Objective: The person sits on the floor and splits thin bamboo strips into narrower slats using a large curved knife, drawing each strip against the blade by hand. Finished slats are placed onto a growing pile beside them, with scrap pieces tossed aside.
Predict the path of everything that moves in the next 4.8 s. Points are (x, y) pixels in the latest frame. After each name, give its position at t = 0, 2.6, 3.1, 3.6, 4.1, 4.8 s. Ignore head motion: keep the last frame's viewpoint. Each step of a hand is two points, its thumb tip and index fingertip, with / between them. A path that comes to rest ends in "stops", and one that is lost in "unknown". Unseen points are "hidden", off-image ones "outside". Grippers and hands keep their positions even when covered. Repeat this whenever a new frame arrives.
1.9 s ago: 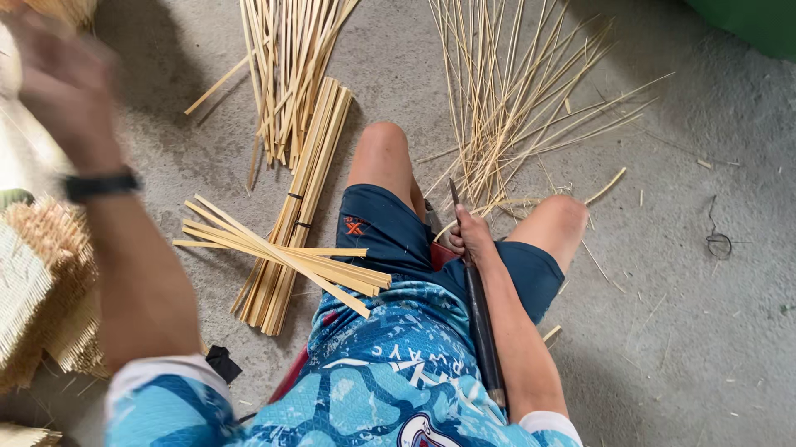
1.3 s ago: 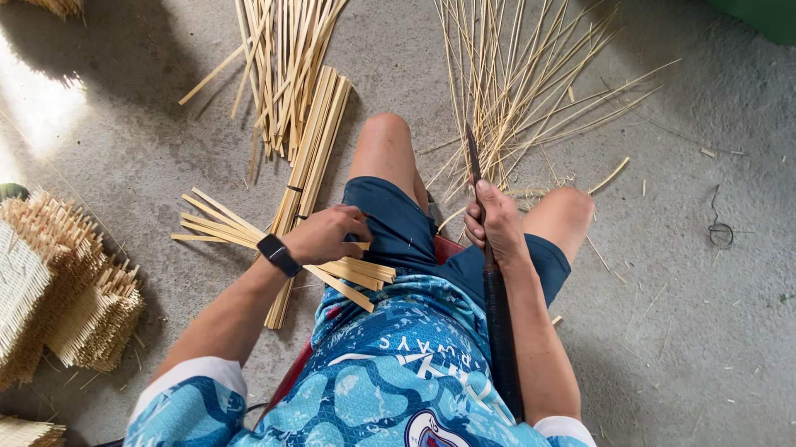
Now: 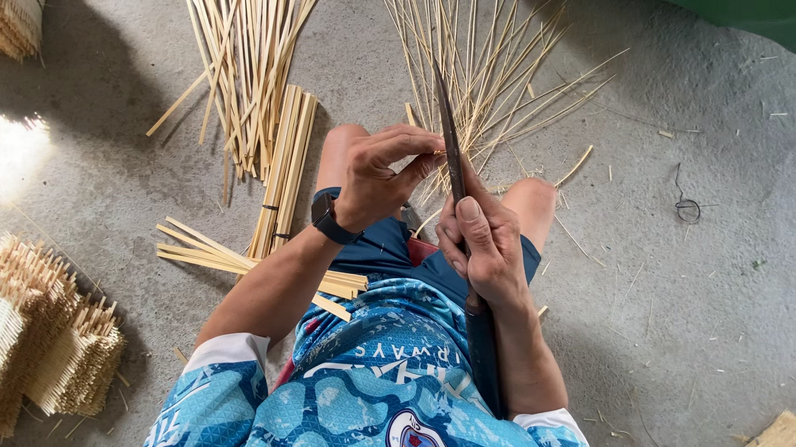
large curved knife with black handle: (470, 255) (457, 280) (458, 277) (461, 280) (463, 259) (469, 244)
flat bamboo strip: hidden hidden hidden (271, 268) (335, 181) (399, 139)
right hand: (465, 203)/(452, 152) (438, 196)/(435, 215) (437, 201)/(437, 218) (441, 205)/(440, 221) (453, 189)/(435, 171) (470, 196)/(449, 148)

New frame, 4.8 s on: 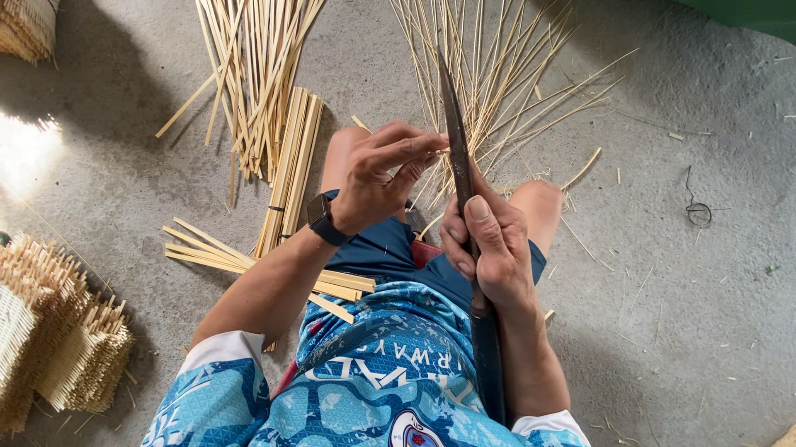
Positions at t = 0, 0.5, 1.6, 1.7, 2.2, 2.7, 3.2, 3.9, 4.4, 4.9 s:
large curved knife with black handle: (474, 248) (469, 253) (494, 233) (499, 234) (483, 234) (503, 240) (496, 246) (464, 258) (505, 245) (488, 264)
flat bamboo strip: (404, 143) (408, 149) (451, 126) (450, 126) (429, 140) (503, 107) (514, 94) (477, 94) (330, 108) hidden
thin bamboo sliver: hidden hidden hidden hidden hidden (577, 61) hidden hidden (557, 59) hidden
left hand: (434, 159)/(447, 141) (436, 168)/(441, 153) (449, 133)/(452, 122) (449, 133)/(450, 123) (412, 161)/(418, 142) (441, 166)/(448, 154) (436, 173)/(439, 168) (416, 185)/(421, 172) (331, 167)/(335, 163) (352, 279)/(365, 258)
right hand: (475, 201)/(453, 152) (465, 202)/(449, 156) (520, 166)/(470, 116) (522, 172)/(472, 119) (490, 163)/(458, 130) (510, 171)/(480, 159) (496, 171)/(472, 184) (447, 177)/(434, 156) (497, 151)/(490, 171) (482, 181)/(461, 182)

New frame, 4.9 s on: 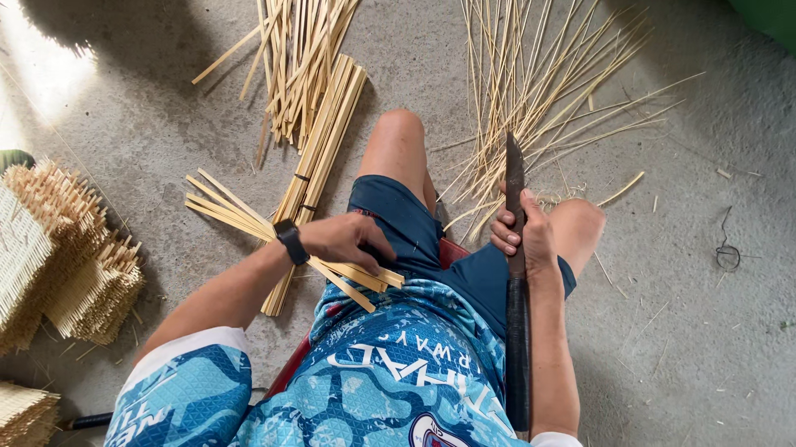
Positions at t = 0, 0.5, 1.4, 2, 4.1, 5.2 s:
large curved knife with black handle: (516, 276) (518, 271) (513, 275) (512, 278) (487, 291) (489, 279)
flat bamboo strip: (305, 246) (397, 155) (459, 141) (463, 154) hidden hidden
left hand: (376, 266)/(392, 248) (420, 184)/(433, 176) (482, 164)/(491, 148) (488, 173)/(494, 167) unknown
right hand: (528, 190)/(503, 187) (537, 191)/(505, 168) (523, 211)/(502, 159) (525, 207)/(501, 173) (484, 196)/(475, 219) (488, 205)/(472, 202)

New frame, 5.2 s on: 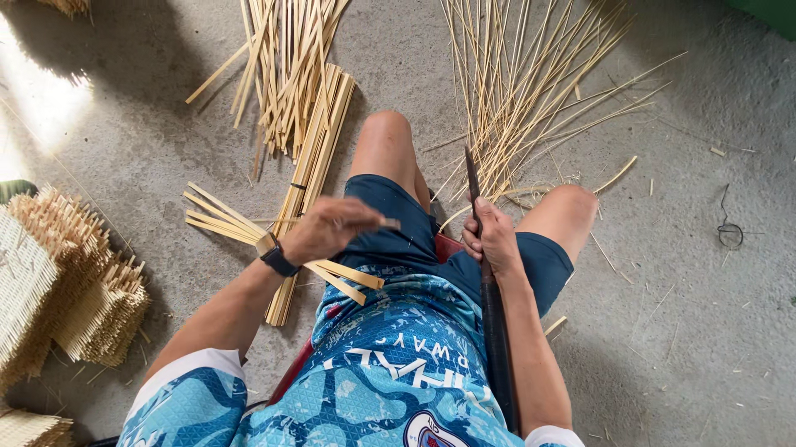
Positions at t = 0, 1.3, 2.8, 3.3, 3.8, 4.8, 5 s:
large curved knife with black handle: (486, 273) (516, 260) (481, 259) (473, 264) (495, 251) (474, 182) (476, 183)
flat bamboo strip: (336, 222) (472, 135) (497, 72) (415, 45) (334, 18) hidden hidden
thin bamboo sliver: hidden hidden (521, 53) (513, 65) (583, 8) hidden hidden
left hand: (374, 231)/(384, 225) (490, 161)/(504, 143) outside/(501, 3) unknown
right hand: (480, 198)/(464, 197) (519, 206)/(511, 149) (472, 169)/(463, 146) (457, 175)/(445, 180) (480, 173)/(480, 194) (466, 159)/(459, 170) (468, 156)/(458, 166)

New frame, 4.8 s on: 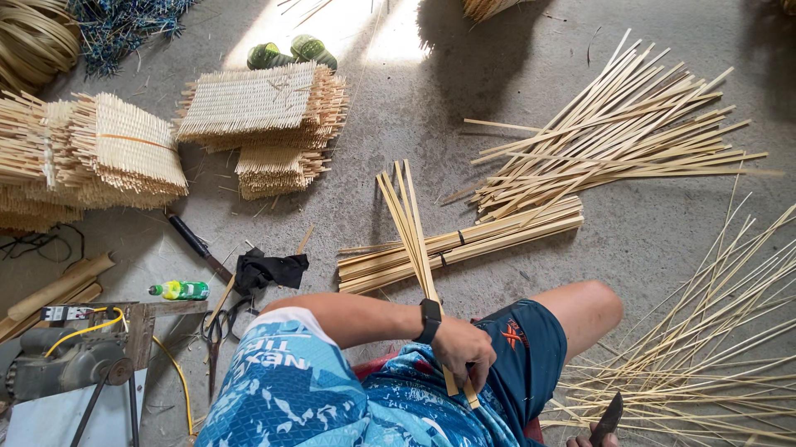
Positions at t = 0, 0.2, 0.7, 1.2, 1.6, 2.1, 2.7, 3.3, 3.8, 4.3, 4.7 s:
large curved knife with black handle: (598, 437) (601, 441) outside outside outside outside outside outside outside outside outside
flat bamboo strip: (427, 279) (441, 280) (514, 289) (738, 413) outside outside outside outside outside outside outside
left hand: (459, 393)/(481, 395) (482, 379)/(497, 383) (573, 386)/(609, 396) outside outside outside outside outside outside outside outside
right hand: (614, 416)/(595, 412) (620, 418)/(598, 408) (645, 432)/(621, 411) outside outside outside outside outside outside outside outside

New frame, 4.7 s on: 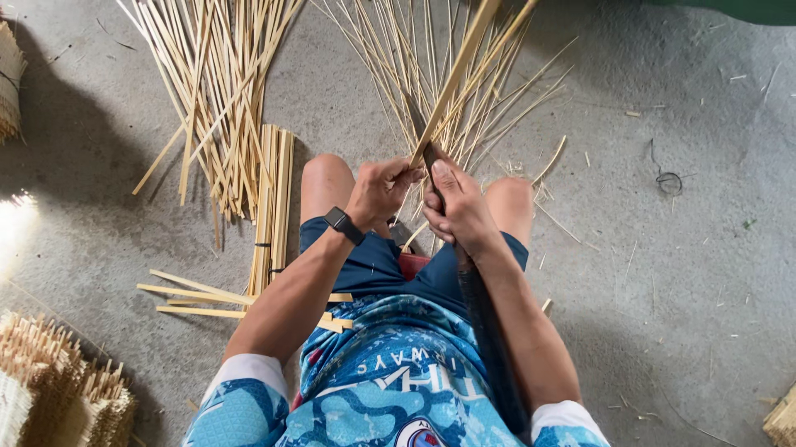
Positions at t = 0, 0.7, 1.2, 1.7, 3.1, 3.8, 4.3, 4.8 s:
large curved knife with black handle: (460, 246) (470, 257) (453, 266) (481, 267) (450, 264) (448, 266) stops
flat bamboo strip: (455, 77) (448, 111) (438, 115) (337, 117) hidden hidden hidden hidden
flat bamboo strip: hidden hidden hidden hidden (354, 154) (358, 161) (350, 156) (338, 170)
thin bamboo sliver: (491, 60) (483, 80) (469, 94) (526, 101) hidden hidden hidden hidden
left hand: (420, 173)/(422, 166) (409, 198)/(411, 192) (399, 199)/(404, 188) (328, 202)/(332, 190) (398, 191)/(410, 184) (396, 194)/(412, 186) (398, 205)/(413, 191) (402, 213)/(412, 197)
right hand: (432, 156)/(419, 167) (448, 170)/(440, 186) (434, 174)/(427, 196) (462, 182)/(446, 198) (448, 225)/(407, 187) (448, 231)/(406, 196) (448, 245)/(400, 223) (447, 232)/(412, 226)

